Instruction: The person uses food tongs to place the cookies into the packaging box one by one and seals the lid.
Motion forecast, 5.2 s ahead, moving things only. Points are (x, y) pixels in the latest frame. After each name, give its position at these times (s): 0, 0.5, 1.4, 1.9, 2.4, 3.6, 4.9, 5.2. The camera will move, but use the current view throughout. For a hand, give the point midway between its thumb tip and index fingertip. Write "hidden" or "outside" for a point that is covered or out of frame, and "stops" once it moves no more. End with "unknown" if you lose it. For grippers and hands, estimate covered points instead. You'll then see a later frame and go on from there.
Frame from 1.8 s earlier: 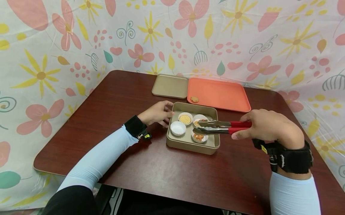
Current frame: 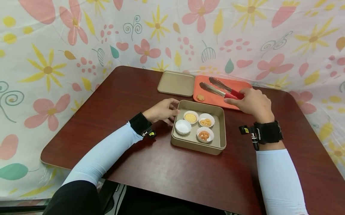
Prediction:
red-handled metal tongs: (227, 93) (223, 99) (220, 102) (221, 102) (223, 102) (234, 91) (223, 109) (218, 116)
round chocolate chip cookie: (201, 97) (201, 97) (205, 93) (205, 93) (207, 93) (214, 78) (195, 100) (190, 108)
right hand: (238, 102) (234, 106) (229, 106) (230, 106) (230, 108) (242, 100) (235, 118) (229, 123)

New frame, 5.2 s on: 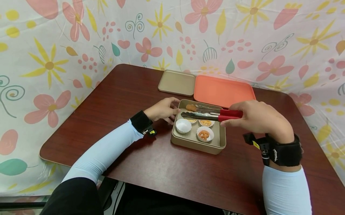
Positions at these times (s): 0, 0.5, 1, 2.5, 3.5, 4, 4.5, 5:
red-handled metal tongs: (219, 115) (213, 120) (210, 121) (222, 106) (246, 85) (253, 85) (268, 88) (277, 94)
round chocolate chip cookie: (191, 107) (187, 115) (186, 118) (182, 129) stops
right hand: (230, 123) (223, 127) (219, 127) (237, 116) (255, 91) (261, 91) (273, 97) (281, 103)

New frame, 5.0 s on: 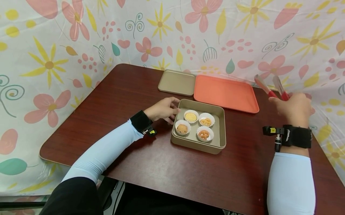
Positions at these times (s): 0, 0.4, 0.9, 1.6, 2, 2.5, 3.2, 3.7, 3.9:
red-handled metal tongs: (277, 94) (281, 100) (278, 106) (274, 111) stops
left hand: (186, 106) (186, 106) (186, 106) (186, 106) (186, 106) (186, 106) (173, 89) (170, 83) (171, 84)
right hand: (281, 103) (284, 107) (282, 114) (283, 117) (281, 119) (282, 118) (283, 103) (272, 90) (266, 87)

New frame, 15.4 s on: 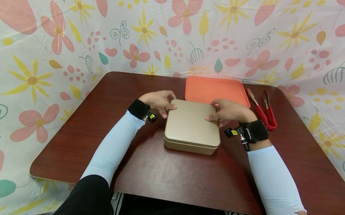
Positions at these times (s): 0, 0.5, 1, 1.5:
left hand: (182, 104) (181, 106) (181, 111) (181, 112)

